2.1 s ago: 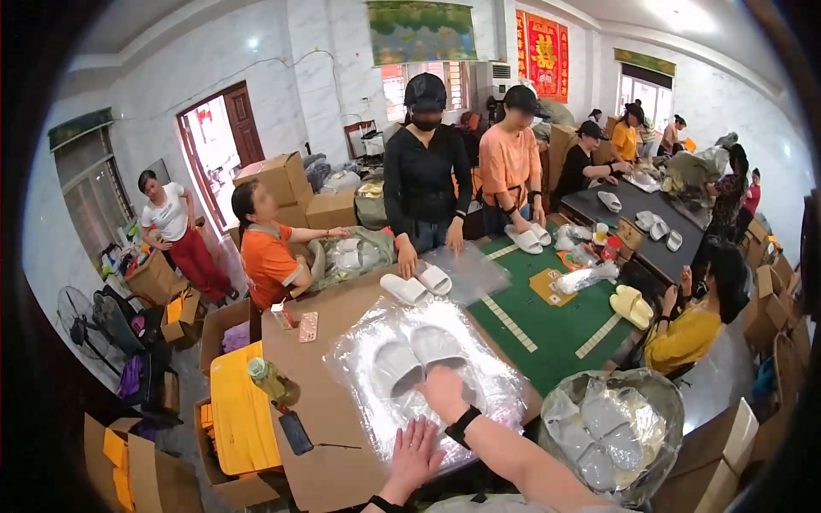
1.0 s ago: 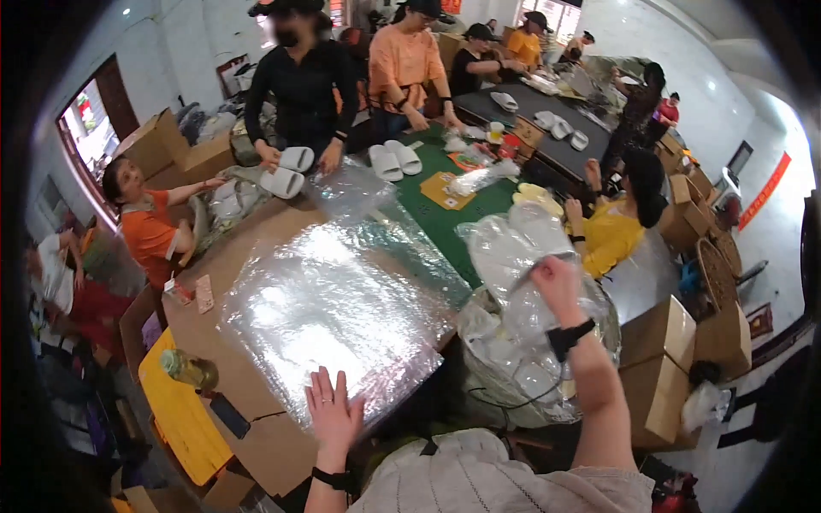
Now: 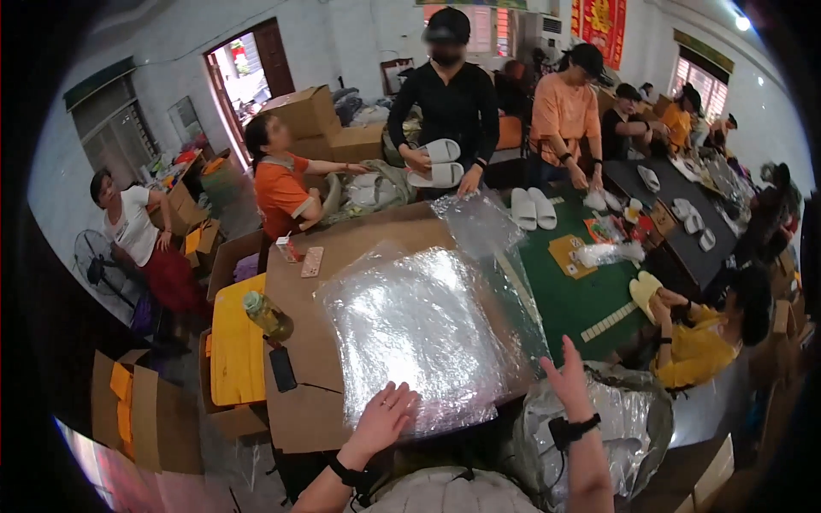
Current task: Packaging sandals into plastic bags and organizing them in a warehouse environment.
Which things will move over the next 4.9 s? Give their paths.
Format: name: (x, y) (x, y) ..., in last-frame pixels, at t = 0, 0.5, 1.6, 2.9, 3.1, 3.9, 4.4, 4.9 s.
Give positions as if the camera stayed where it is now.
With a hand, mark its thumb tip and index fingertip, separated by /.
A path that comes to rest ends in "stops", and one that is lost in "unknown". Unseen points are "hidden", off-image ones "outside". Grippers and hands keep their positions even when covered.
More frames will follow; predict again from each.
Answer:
bagged pair of light grey sandals: (613, 430) (613, 430) (613, 430) (613, 430) (613, 430) (597, 432) (608, 386) (401, 326)
clear plastic bag: (430, 331) (411, 335) (417, 331) (418, 339) stops
left hand: (406, 417)/(412, 394) (387, 424)/(386, 400) (412, 401)/(403, 367) (401, 404)/(391, 367) (399, 402)/(389, 364) (406, 403)/(400, 364) (412, 403)/(403, 366) (417, 401)/(407, 367)
right hand: (546, 362)/(566, 340) (501, 341)/(500, 321) (500, 377)/(515, 360) (592, 437)/(625, 410) (572, 453)/(609, 420) (599, 449)/(611, 449) (605, 419)/(604, 423) (407, 328)/(412, 330)

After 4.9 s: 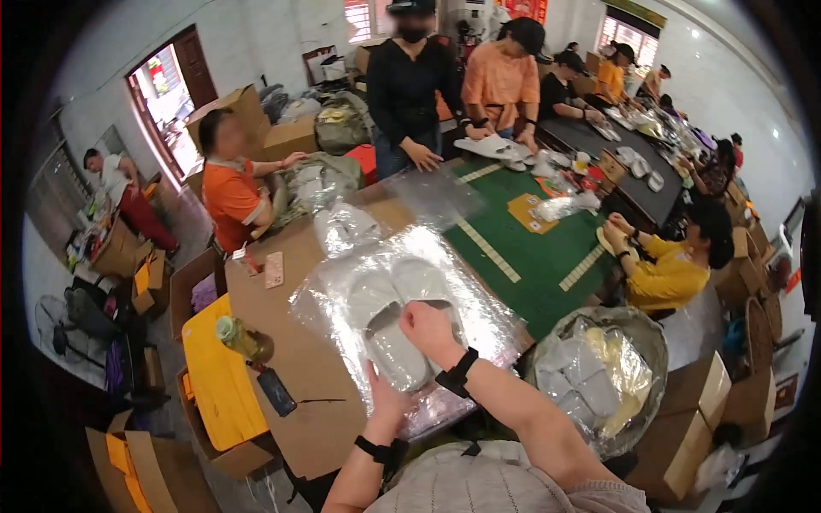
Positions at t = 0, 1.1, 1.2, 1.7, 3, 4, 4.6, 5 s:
bagged pair of light grey sandals: (400, 314) (427, 312) stops
green woven sack full of sandals: (597, 382) (589, 380) (578, 382) (557, 377) (566, 377) (543, 365) (557, 368) (578, 383)
black chair with wooden arms: hidden (585, 486) (585, 486) (606, 462) (586, 500) outside (629, 506) (646, 489)
left hand: (434, 386)/(412, 355) (512, 427)/(500, 404) (528, 412)/(500, 395) (507, 406)/(505, 401) (515, 389)/(514, 389) (498, 386)/(500, 382) (519, 368)/(503, 360) (529, 378)/(521, 372)
right hand: (405, 315)/(410, 316) (647, 400)/(656, 399) (654, 393)/(664, 396) (578, 472)/(562, 480) outside (584, 497)/(585, 494) (633, 461)/(639, 457) (643, 383)/(638, 381)

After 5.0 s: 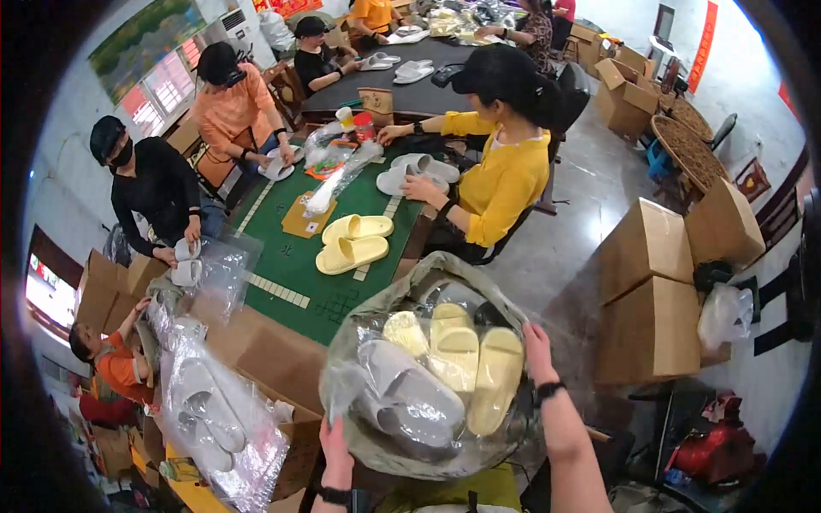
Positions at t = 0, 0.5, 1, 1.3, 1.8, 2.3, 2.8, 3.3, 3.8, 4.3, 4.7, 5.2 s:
green woven sack full of sandals: (434, 369) (533, 375) (633, 344) (646, 272) (651, 164) (645, 115) (637, 99) (661, 113) (662, 106) (636, 66) (624, 56) (597, 37)
left hand: (336, 414)/(336, 405) (405, 396)/(411, 388) (564, 310)/(565, 306) (583, 237)/(584, 241) (608, 142)/(610, 147) (607, 88)/(610, 93) (623, 89)/(624, 94) (643, 87)/(644, 92) (634, 87)/(635, 92) (620, 65)/(622, 69) (609, 48)/(610, 50) (588, 32)/(589, 35)
right hand: (525, 325)/(520, 323) (655, 366)/(640, 356) (696, 382)/(687, 369) (712, 326)/(702, 311) (713, 199)/(702, 193) (696, 145)/(689, 143) (686, 117)/(680, 114) (708, 152)/(701, 150) (704, 130)/(700, 132) (666, 69)/(672, 78) (657, 68)/(652, 69) (629, 40)/(625, 42)

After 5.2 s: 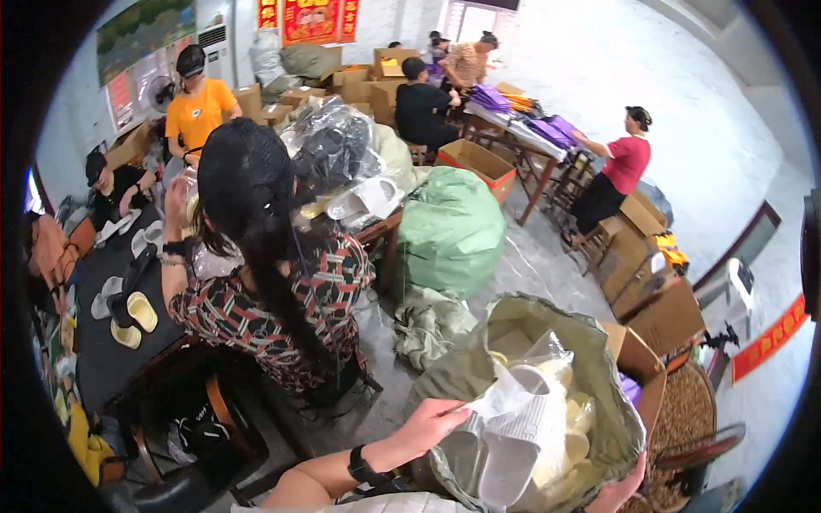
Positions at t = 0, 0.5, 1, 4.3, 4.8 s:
green woven sack full of sandals: (529, 410) (553, 343) (556, 296) (402, 132) (396, 126)
left hand: (465, 413)/(473, 412) (533, 309)/(536, 312) (543, 264)/(546, 267) (361, 109)/(352, 111) (349, 111)/(341, 122)

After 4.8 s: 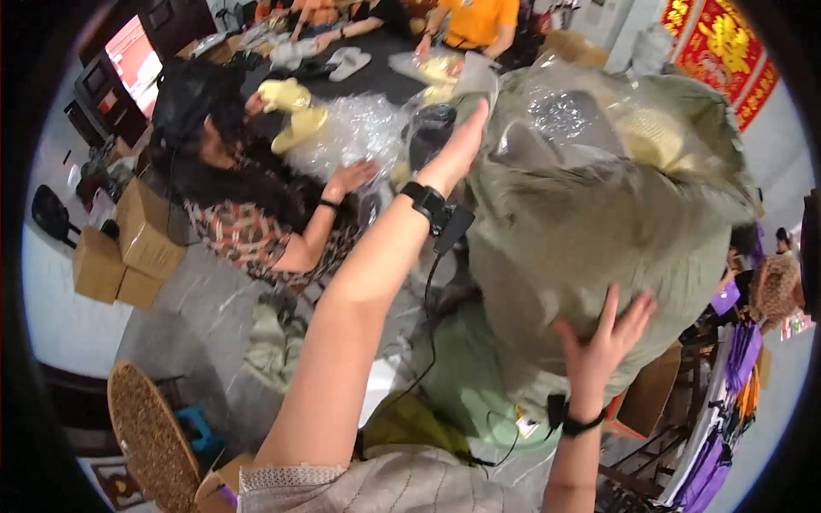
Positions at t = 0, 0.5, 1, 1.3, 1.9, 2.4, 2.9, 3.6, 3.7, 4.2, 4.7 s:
green woven sack full of sandals: (603, 218) (562, 226) (569, 280) (569, 280) (569, 280) (569, 280) hidden hidden hidden hidden hidden
empty green woven sack: (276, 344) (276, 344) (276, 344) (276, 344) (241, 352) (165, 336) (82, 308) (93, 255) (98, 240) (114, 173) (138, 130)
left hand: (479, 102)/(489, 114) (263, 421)/(267, 420) (294, 468)/(289, 458) (265, 455)/(260, 445) (277, 459)/(275, 454) (241, 410)/(227, 406) (105, 365)/(108, 353) (94, 266)/(99, 257) (100, 242)/(106, 235) (118, 157)/(126, 152) (134, 117)/(138, 118)
right hand: (571, 318)/(606, 292) (577, 305)/(607, 286) (451, 368)/(445, 365) (312, 394)/(311, 390) (282, 358)/(284, 349) (210, 391)/(204, 389) (186, 312)/(179, 289) (124, 193)/(122, 196) (119, 182)/(118, 183) (110, 142)/(110, 140) (126, 100)/(126, 98)

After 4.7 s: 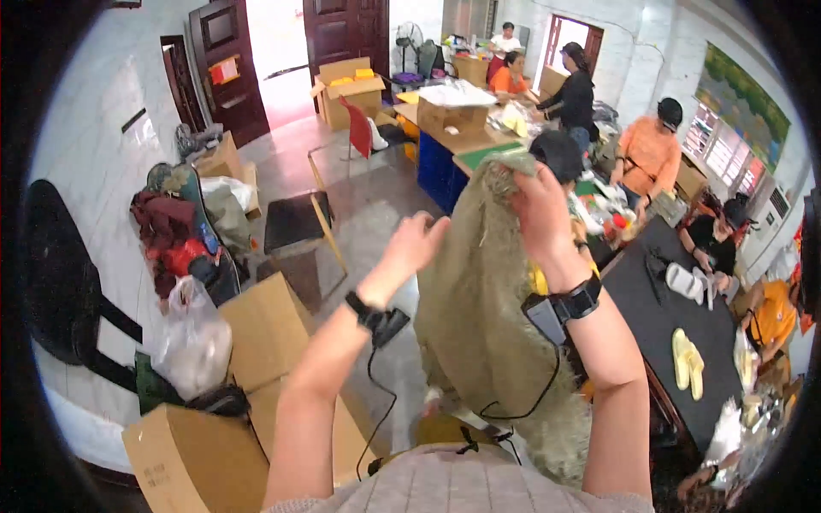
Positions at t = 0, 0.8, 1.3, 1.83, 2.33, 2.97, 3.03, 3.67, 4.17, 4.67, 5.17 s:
empty green woven sack: (494, 314) (401, 131) (422, 118) (425, 148) (436, 159) (430, 176) (432, 181) (434, 169) (431, 185) (435, 203) (431, 189)
left hand: (448, 226)/(424, 216) (390, 103)/(397, 101) (397, 84)/(400, 84) (414, 143)/(429, 138) (420, 152)/(422, 158) (432, 157)/(432, 157) (437, 159)/(436, 158) (459, 155)/(458, 154) (445, 152)/(455, 148) (408, 182)/(418, 184) (410, 168)/(412, 171)
right hand: (512, 173)/(503, 161) (400, 129)/(406, 130) (497, 132)/(496, 134) (451, 163)/(454, 163) (459, 171)/(469, 168) (436, 200)/(438, 205) (441, 205)/(443, 209) (443, 199)/(449, 200) (461, 219)/(463, 225) (333, 196)/(333, 198) (301, 210)/(289, 220)

